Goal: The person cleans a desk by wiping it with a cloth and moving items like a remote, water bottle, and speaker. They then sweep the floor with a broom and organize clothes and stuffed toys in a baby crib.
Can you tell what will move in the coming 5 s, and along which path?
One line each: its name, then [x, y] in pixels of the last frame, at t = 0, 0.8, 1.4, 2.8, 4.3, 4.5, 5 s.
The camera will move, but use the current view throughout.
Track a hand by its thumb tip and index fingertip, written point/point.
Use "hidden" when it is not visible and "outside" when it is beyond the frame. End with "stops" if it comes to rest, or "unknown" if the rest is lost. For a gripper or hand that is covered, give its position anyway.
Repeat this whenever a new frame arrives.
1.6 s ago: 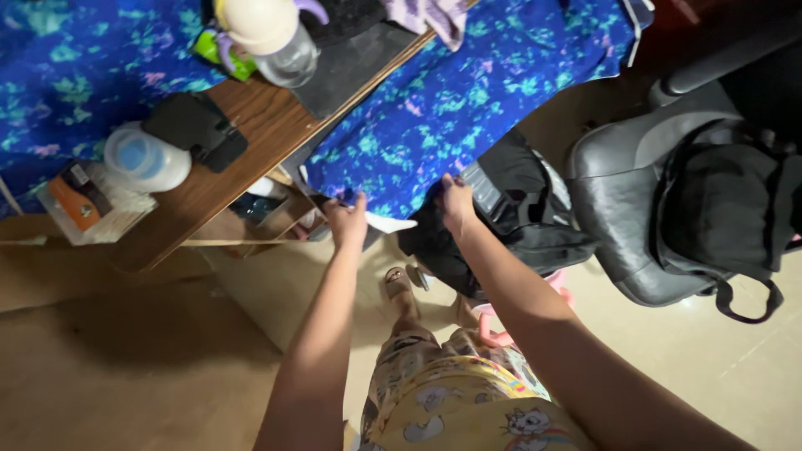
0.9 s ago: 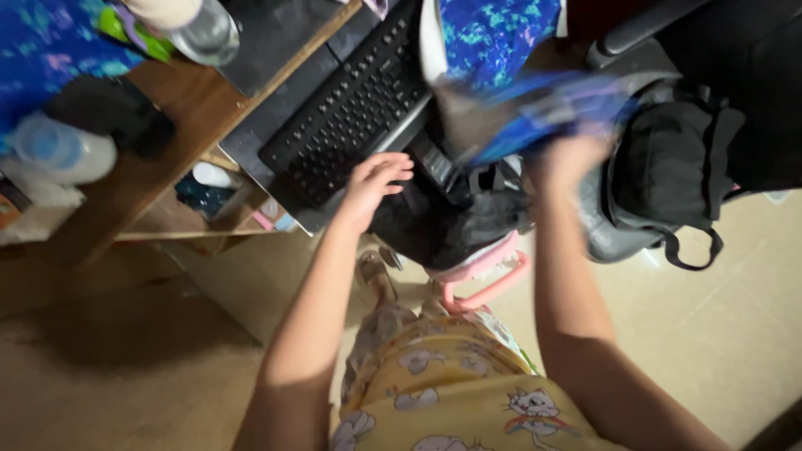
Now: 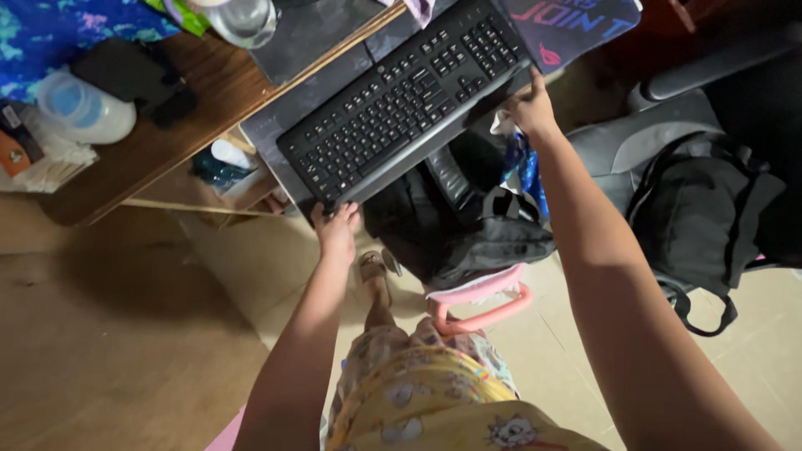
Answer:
blue floral cloth: [524, 163] [520, 131] [543, 116] [566, 58] [525, 121] [527, 120] [584, 106]
black keyboard: [401, 106] [409, 95] [425, 84] [442, 63] [417, 84] [423, 82] [414, 94]
sliding keyboard tray with gaming mat: [439, 115] [448, 104] [454, 106] [453, 99] stops
left hand: [345, 207]/[321, 201] [335, 203]/[324, 196] [461, 163]/[436, 144] [463, 166]/[447, 127] [381, 171]/[317, 168] [385, 169]/[323, 162] [572, 119]/[570, 109]
right hand: [510, 104]/[530, 68] [532, 73]/[544, 56] [571, 57]/[570, 66] [554, 19]/outside [511, 73]/[531, 46] [518, 66]/[542, 50] [608, 79]/[608, 98]

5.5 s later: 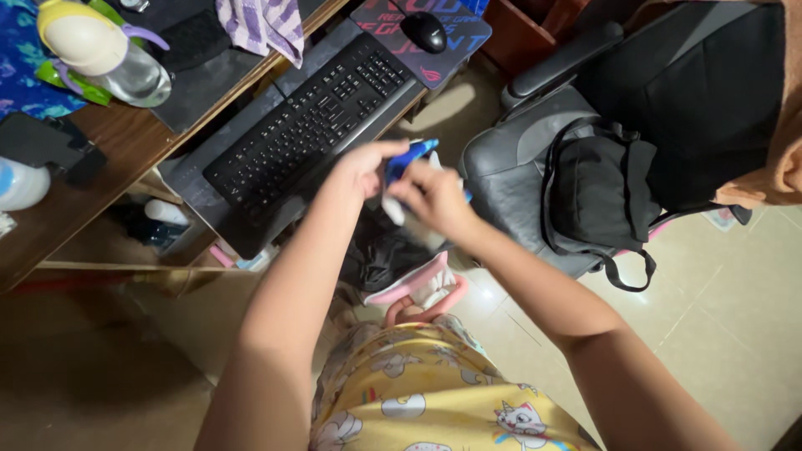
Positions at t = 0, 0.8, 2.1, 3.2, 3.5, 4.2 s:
blue floral cloth: [414, 169] [364, 200] [405, 153] [360, 133] [352, 139] [345, 119]
left hand: [404, 137]/[414, 143] [313, 185]/[312, 170] [231, 256]/[220, 252] [184, 175]/[172, 172] [191, 177]/[173, 174] [269, 229]/[242, 234]
right hand: [391, 190]/[406, 188] [370, 211]/[369, 207] outside outside outside [470, 47]/[470, 40]

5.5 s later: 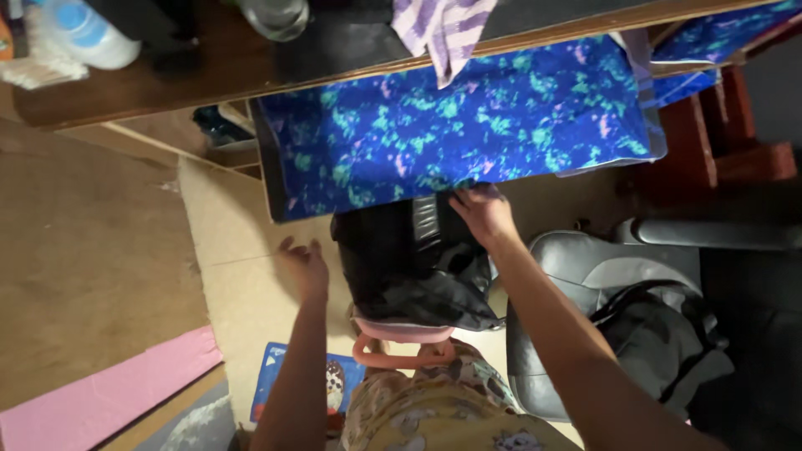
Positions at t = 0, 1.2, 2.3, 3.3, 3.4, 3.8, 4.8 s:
sliding keyboard tray with gaming mat: [464, 169] [458, 77] [458, 77] hidden hidden hidden hidden
red-handled straw broom: hidden hidden [28, 172] [160, 46] [165, 45] [155, 23] [222, 75]
left hand: [316, 242]/[291, 238] [327, 258]/[304, 248] [141, 297]/[125, 292] [104, 48]/[106, 45] [115, 56]/[118, 49] [108, 71]/[114, 65] [148, 119]/[155, 110]
right hand: [476, 195]/[474, 176] [460, 121]/[464, 96] [157, 233]/[150, 230] [142, 11]/[152, 19] [154, 4]/[156, 11] [173, 38]/[174, 44] [265, 133]/[274, 127]

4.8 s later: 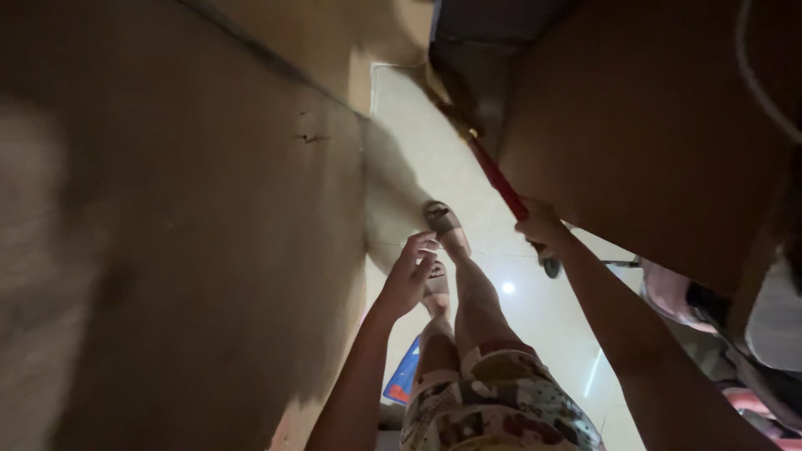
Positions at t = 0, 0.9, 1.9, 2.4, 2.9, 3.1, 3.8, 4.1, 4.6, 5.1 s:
red-handled straw broom: [479, 148] [425, 128] [423, 232] [485, 159] [466, 332] [515, 305] [508, 437] [513, 421] outside outside
left hand: [432, 255]/[432, 234] [410, 278]/[410, 264] [426, 316]/[428, 302] [445, 326]/[440, 310] [468, 381]/[463, 362] [472, 401]/[467, 384] outside outside outside outside
right hand: [509, 223]/[512, 209] [429, 178]/[432, 165] [452, 277]/[451, 267] [507, 242]/[508, 232] [515, 384]/[506, 363] [556, 365]/[555, 351] outside [507, 424]/[507, 418] outside outside

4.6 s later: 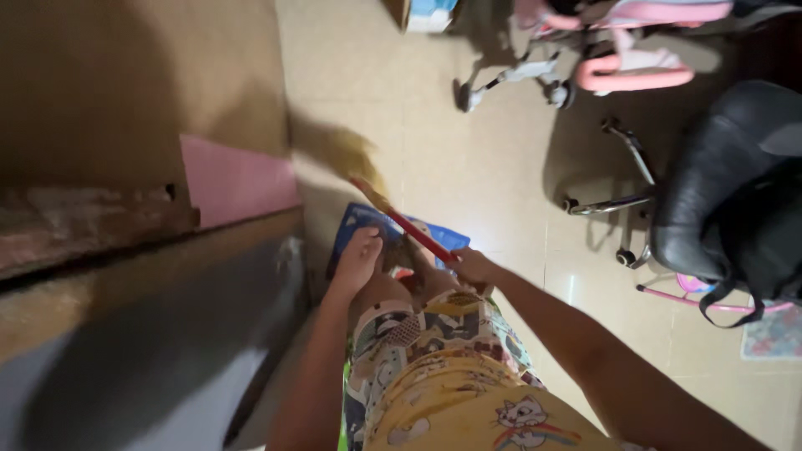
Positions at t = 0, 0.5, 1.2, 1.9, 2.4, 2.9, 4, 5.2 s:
red-handled straw broom: [391, 213] [393, 184] [494, 221] [646, 294] [668, 355] outside outside outside
left hand: [378, 242]/[374, 233] [365, 229]/[361, 214] [446, 230]/[444, 189] [588, 278]/[606, 224] [656, 292]/[693, 266] outside outside outside
right hand: [447, 264]/[448, 260] [416, 225]/[416, 233] [505, 242]/[489, 221] [643, 303]/[644, 295] [674, 360]/[673, 348] outside outside outside

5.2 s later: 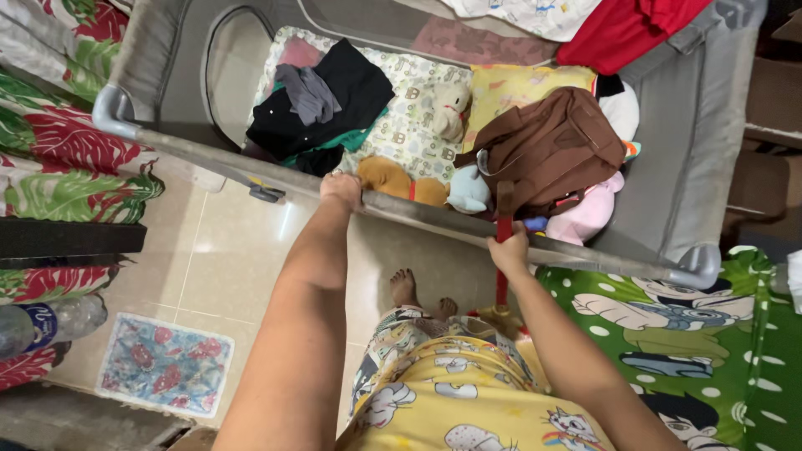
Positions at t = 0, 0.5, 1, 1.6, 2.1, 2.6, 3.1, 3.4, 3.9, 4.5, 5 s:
red-handled straw broom: [503, 282] [507, 276] [502, 272] [522, 252] [537, 237] [522, 225] [533, 242] [545, 251] [468, 378] outside outside
gray baby playpen: [420, 125] [426, 120] [428, 123] [409, 142] [374, 237] [357, 216] [358, 240] [349, 255] [329, 295] [336, 346] [400, 407]
left hand: [363, 207]/[355, 185] [356, 196]/[353, 189] [353, 195]/[351, 187] [369, 239]/[367, 228] [436, 339]/[424, 333] [388, 360]/[381, 357] [406, 346]/[393, 349] [410, 367]/[402, 359] outside outside outside
right hand: [490, 236]/[505, 225] [493, 242]/[502, 228] [490, 245]/[493, 225] [512, 233]/[510, 215] [524, 234]/[515, 223] [503, 221]/[498, 212] [513, 209]/[510, 197] [519, 220]/[516, 211] [481, 365]/[481, 351] outside outside

